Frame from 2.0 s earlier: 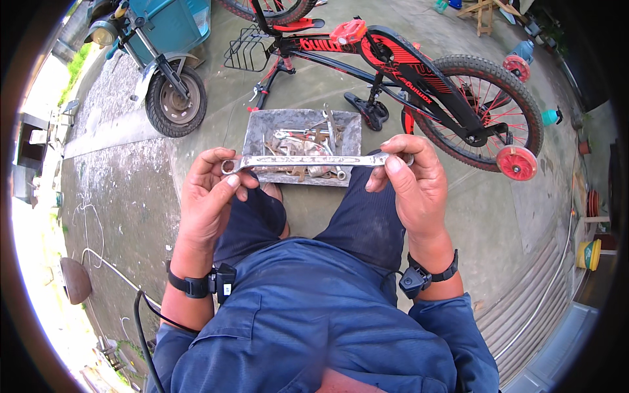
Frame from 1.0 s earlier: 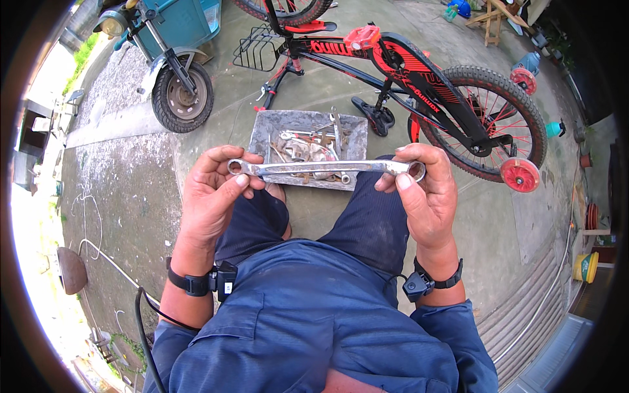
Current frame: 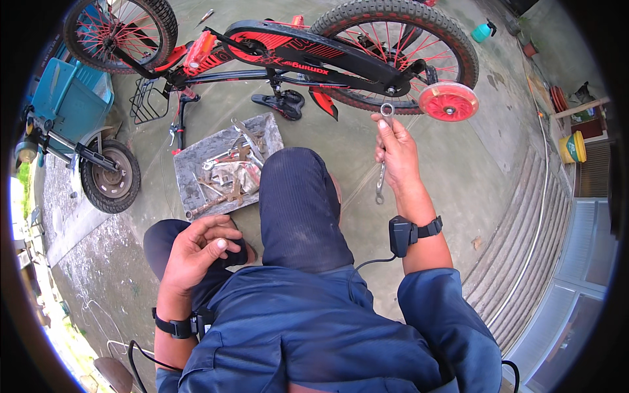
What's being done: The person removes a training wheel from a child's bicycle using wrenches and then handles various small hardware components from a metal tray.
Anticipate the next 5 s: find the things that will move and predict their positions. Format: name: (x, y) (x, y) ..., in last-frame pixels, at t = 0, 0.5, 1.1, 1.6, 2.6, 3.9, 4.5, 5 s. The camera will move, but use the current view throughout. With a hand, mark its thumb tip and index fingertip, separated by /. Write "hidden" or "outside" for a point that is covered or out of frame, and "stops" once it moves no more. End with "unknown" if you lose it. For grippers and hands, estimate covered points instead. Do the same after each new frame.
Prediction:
silver offset ring wrench: (383, 157) (415, 120) (398, 107) (401, 104) (414, 120) (418, 112) (418, 104) (417, 104)
left hand: (226, 240)/(228, 217) (239, 234)/(240, 212) (249, 231)/(250, 211) unknown
right hand: (385, 124)/(373, 121) (399, 111)/(403, 107) (395, 108)/(400, 106) (402, 106)/(405, 103) (449, 123)/(443, 117) (453, 117)/(447, 112) (461, 108)/(456, 103) (459, 107)/(454, 105)

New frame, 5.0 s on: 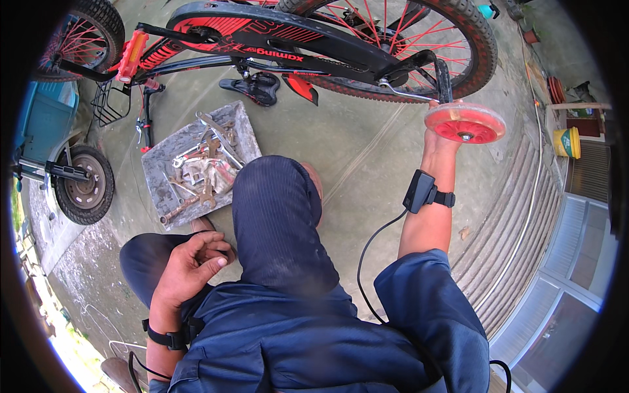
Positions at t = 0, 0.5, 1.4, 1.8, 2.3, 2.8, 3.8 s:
silver offset ring wrench: (413, 96) (412, 102) (179, 228) (147, 243) (127, 252) (127, 220) (164, 181)
left hand: (223, 263)/(223, 237) (223, 261)/(224, 235) (189, 244)/(202, 231) (182, 253)/(183, 238) (175, 256)/(173, 242) (140, 264)/(128, 256) (132, 275)/(124, 266)
right hand: (464, 107)/(458, 102) (452, 113)/(448, 108) (251, 152)/(234, 163) (207, 180)/(197, 178) (184, 205)/(179, 197) (196, 157)/(204, 162) (201, 168)/(203, 174)

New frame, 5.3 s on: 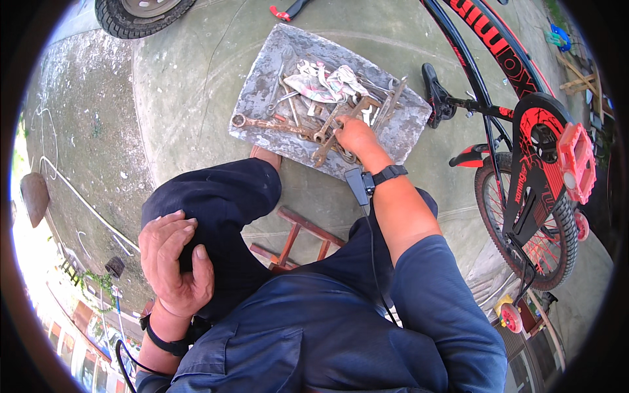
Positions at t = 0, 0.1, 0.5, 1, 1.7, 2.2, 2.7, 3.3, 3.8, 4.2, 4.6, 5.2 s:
rust-speckled open-end wrench: (330, 120) (330, 120) (330, 120) (320, 132) (324, 123) (344, 251) (301, 367) (289, 389) (286, 370) (368, 160) (328, 121) hidden
brown rusty open-end wrench: (335, 138) (335, 138) (349, 146) (354, 131) stops
right hand: (337, 129)/(338, 122) (333, 132)/(334, 127) (345, 140)/(352, 147) (319, 135)/(321, 131) (325, 148)/(330, 131) (360, 298)/(372, 247) (337, 369)/(333, 348) (338, 390)/(329, 371) (338, 382)/(333, 358) (386, 183)/(383, 163) (339, 130)/(340, 121) (322, 121)/(322, 115)

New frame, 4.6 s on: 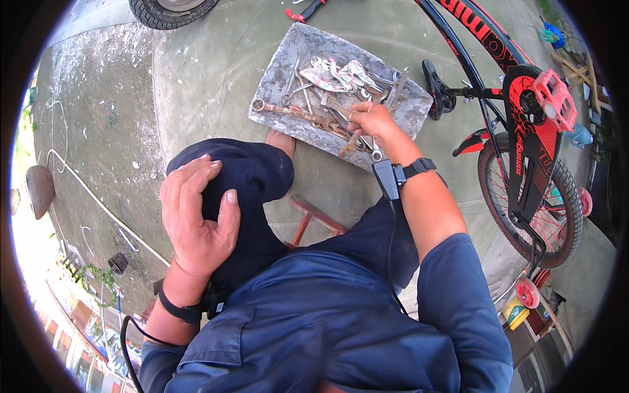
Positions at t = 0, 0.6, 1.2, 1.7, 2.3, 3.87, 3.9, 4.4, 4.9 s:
steel open-end wrench: hidden hidden hidden hidden (476, 153) (507, 213) (507, 213) (508, 221) (512, 229)
left hand: (222, 192)/(217, 166) (213, 194)/(204, 171) (191, 202)/(183, 182) (195, 204)/(186, 184) (254, 180)/(253, 164) (282, 155)/(280, 136) (283, 155)/(281, 136) (299, 155)/(300, 136) (495, 116)/(504, 97)
right hand: (351, 117)/(351, 111) (333, 114)/(334, 109) (304, 113)/(309, 113) (309, 108)/(314, 108) (527, 151)/(516, 135) (504, 215)/(505, 218) (504, 214)/(505, 217) (510, 227)/(508, 232) (516, 239)/(508, 242)

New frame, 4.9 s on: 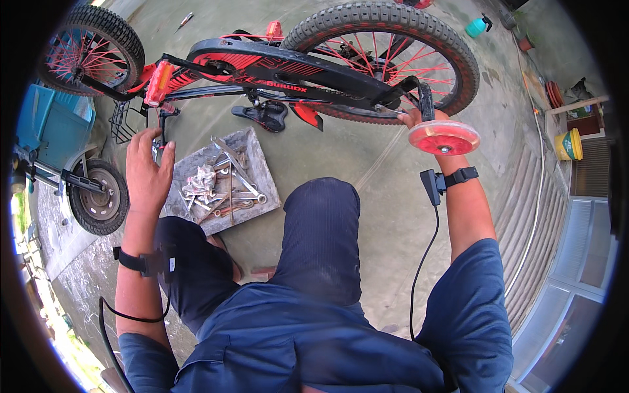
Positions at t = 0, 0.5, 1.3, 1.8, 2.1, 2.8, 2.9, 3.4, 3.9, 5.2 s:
steel open-end wrench: (396, 114) (394, 115) (333, 181) (306, 144) (340, 107) hidden hidden hidden hidden (354, 126)
small steel axle nut: hidden hidden (391, 122) hidden hidden hidden hidden hidden hidden (377, 107)
left hand: (167, 143)/(157, 134) (168, 111)/(155, 114) (336, 211)/(342, 204) (302, 159)/(299, 157) (333, 115)/(321, 111) (350, 106)/(348, 106) (345, 108)/(345, 107) (343, 110)/(344, 109) (344, 110)/(339, 109) (354, 132)/(341, 138)
right hand: (408, 116)/(415, 125) (401, 118)/(412, 127) (335, 190)/(314, 183) (423, 157)/(414, 137) (453, 132)/(438, 106) (463, 151)/(427, 120) (463, 150)/(426, 120) (470, 156)/(431, 123) (474, 159)/(432, 127) (477, 162)/(428, 127)

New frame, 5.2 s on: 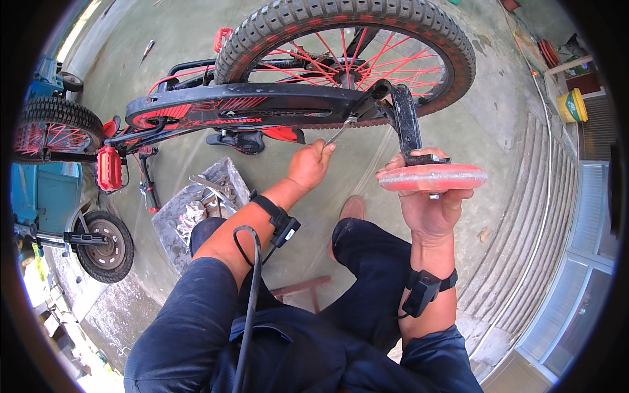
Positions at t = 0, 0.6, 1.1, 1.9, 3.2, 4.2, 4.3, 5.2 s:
steel open-end wrench: (334, 138) (327, 125) (327, 125) (328, 124) (336, 142) (339, 131) (331, 138) (341, 135)
left hand: (334, 145)/(322, 153) (309, 140)/(308, 132) (316, 123)/(316, 119) (318, 131)/(308, 128) (335, 143)/(341, 153) (338, 144)/(336, 145) (330, 148)/(327, 148) (352, 112)/(357, 118)
right hand: (482, 195)/(416, 148) (468, 171)/(426, 131) (472, 171)/(423, 129) (485, 185)/(427, 142) (482, 181)/(424, 141) (477, 177)/(424, 133) (478, 177)/(425, 133) (466, 172)/(418, 130)

